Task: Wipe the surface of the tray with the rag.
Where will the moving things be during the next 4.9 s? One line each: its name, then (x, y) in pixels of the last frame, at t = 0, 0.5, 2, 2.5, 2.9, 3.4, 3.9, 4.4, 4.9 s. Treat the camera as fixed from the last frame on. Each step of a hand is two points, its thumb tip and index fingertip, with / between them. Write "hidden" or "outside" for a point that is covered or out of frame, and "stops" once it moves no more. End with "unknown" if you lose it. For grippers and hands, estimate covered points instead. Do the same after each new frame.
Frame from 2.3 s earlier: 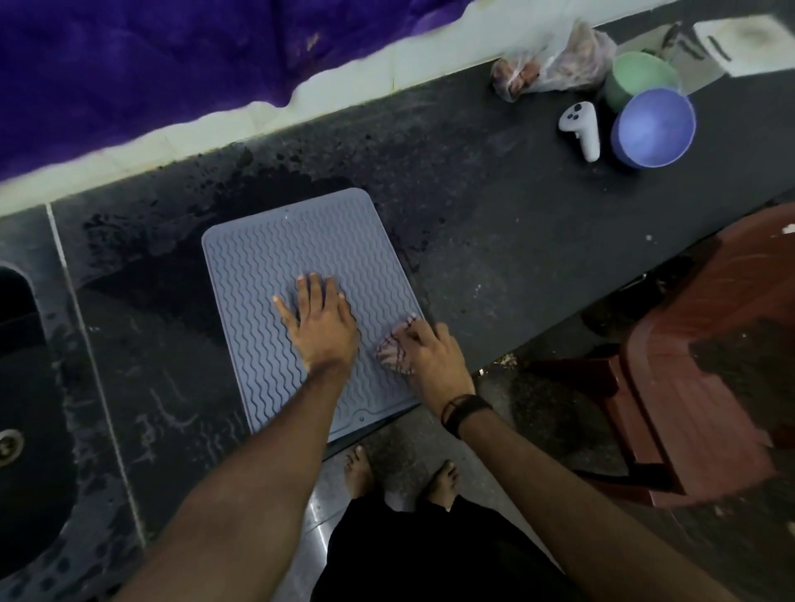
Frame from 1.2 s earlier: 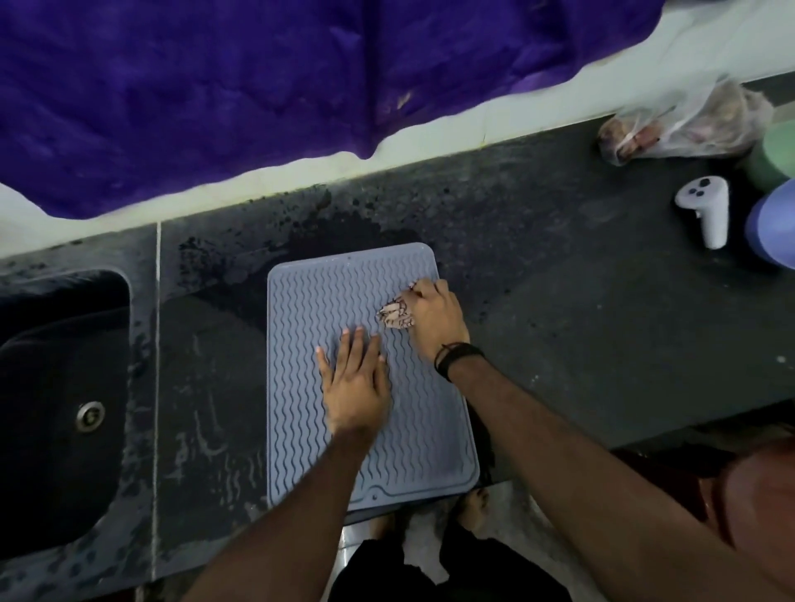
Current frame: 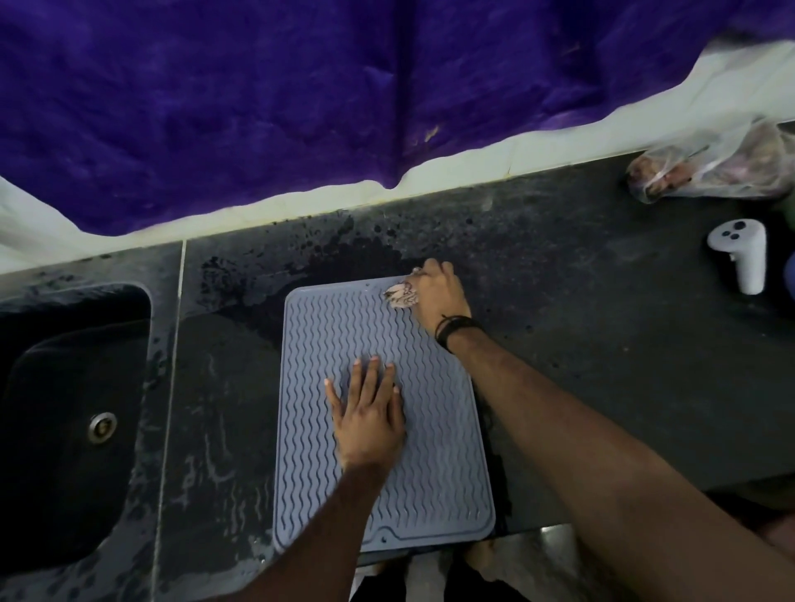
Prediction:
pink checked rag: (402, 294) (346, 297) (413, 392) (387, 386) (269, 397) (377, 402) (363, 438) (340, 460) (289, 424)
left hand: (393, 392)/(385, 361) (394, 394)/(387, 367) (393, 403)/(388, 371) (281, 399)/(274, 381) (265, 423)/(237, 400) (268, 425)/(244, 398) (268, 427)/(242, 400) (270, 424)/(249, 399) (273, 427)/(255, 397)
right hand: (424, 296)/(416, 280) (363, 294)/(361, 282) (432, 404)/(416, 381) (398, 397)/(388, 398) (285, 403)/(281, 384) (393, 426)/(389, 395) (378, 457)/(367, 424) (355, 490)/(344, 444) (307, 446)/(297, 407)

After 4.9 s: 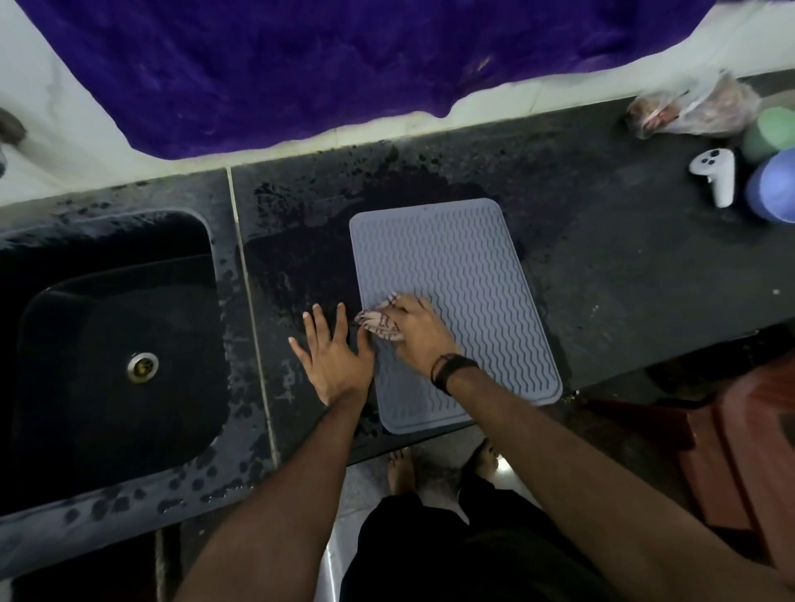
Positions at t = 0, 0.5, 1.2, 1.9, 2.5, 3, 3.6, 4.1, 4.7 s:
pink checked rag: (380, 323) (427, 281) (538, 311) (582, 359) (452, 403) (444, 425) (465, 418) (535, 366) (494, 300)
left hand: (360, 330)/(336, 307) (364, 326)/(336, 309) (365, 323)/(334, 307) (380, 374)/(349, 351) (393, 395)/(310, 370) (392, 395)/(297, 367) (384, 394)/(301, 359) (382, 391)/(354, 347) (386, 350)/(361, 298)
right hand: (400, 339)/(385, 308) (448, 294)/(433, 268) (535, 311)/(527, 298) (578, 362)/(576, 341) (478, 410)/(455, 390) (469, 422)/(446, 413) (495, 420)/(465, 408) (567, 384)/(543, 359) (525, 313)/(509, 313)

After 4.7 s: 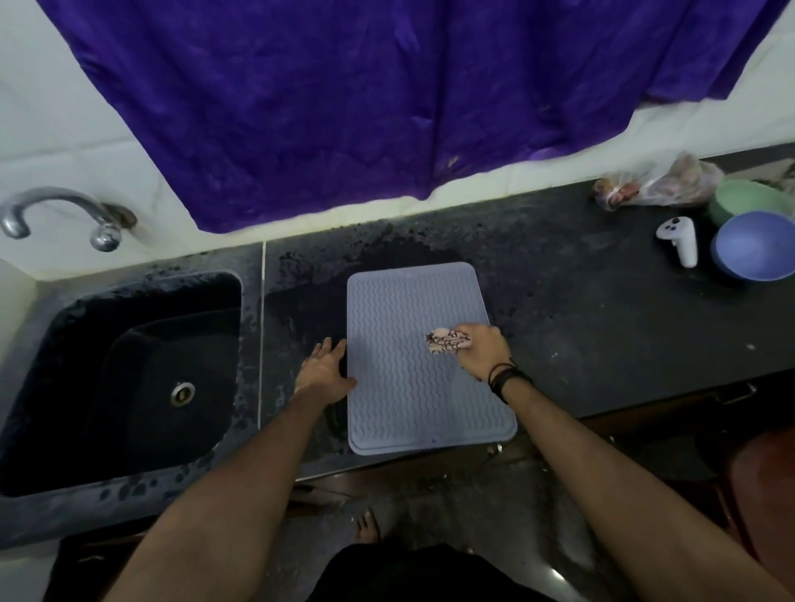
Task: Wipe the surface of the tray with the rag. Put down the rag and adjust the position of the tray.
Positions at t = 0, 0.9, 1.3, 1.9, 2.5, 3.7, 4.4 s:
gray ribbed silicone tray: (422, 351) (422, 351) (422, 351) (422, 351) (422, 354) (340, 359) (332, 362)
pink checked rag: (448, 340) (296, 246) (285, 259) stops
left hand: (355, 379)/(341, 336) (267, 299)/(253, 286) (268, 309)/(258, 301) (314, 327)/(303, 326) (369, 343)/(361, 354) (257, 368)/(262, 370) (252, 376)/(254, 379)
right hand: (466, 349)/(453, 349) (287, 247)/(299, 240) (250, 282)/(274, 252) (414, 294)/(444, 283) (470, 329)/(479, 333) (383, 303)/(374, 298) (381, 324)/(386, 327)

